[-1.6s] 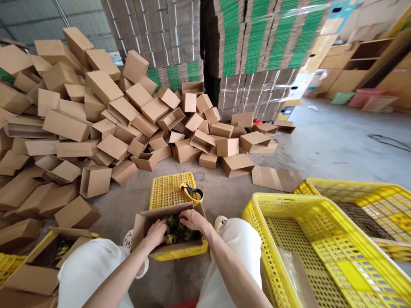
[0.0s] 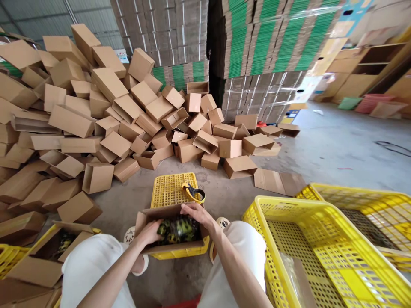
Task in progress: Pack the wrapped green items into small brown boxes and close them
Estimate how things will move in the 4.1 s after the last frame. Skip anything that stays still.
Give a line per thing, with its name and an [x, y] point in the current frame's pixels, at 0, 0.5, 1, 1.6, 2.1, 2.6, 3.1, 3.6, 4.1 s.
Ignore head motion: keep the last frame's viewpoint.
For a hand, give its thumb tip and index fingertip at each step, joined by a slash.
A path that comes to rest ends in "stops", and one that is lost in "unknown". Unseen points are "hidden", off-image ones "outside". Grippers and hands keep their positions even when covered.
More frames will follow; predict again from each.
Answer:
plastic-wrapped green items: [177, 229] [173, 225] [177, 230] [173, 229] [176, 224] [175, 231] [174, 229] [176, 231] [168, 230]
left hand: [163, 232]/[165, 221] [165, 211]/[167, 213] [160, 230]/[162, 226] [157, 216]/[157, 221] [160, 227]/[163, 226] [155, 243]/[157, 234] [164, 215]/[165, 215] [171, 233]/[175, 217] [158, 222]/[156, 227]
right hand: [180, 206]/[180, 214] [175, 217]/[174, 209] [182, 210]/[182, 214] [177, 217]/[176, 213] [176, 222]/[174, 208] [175, 212]/[174, 208] [173, 214]/[177, 222] [183, 229]/[177, 223] [184, 234]/[180, 232]

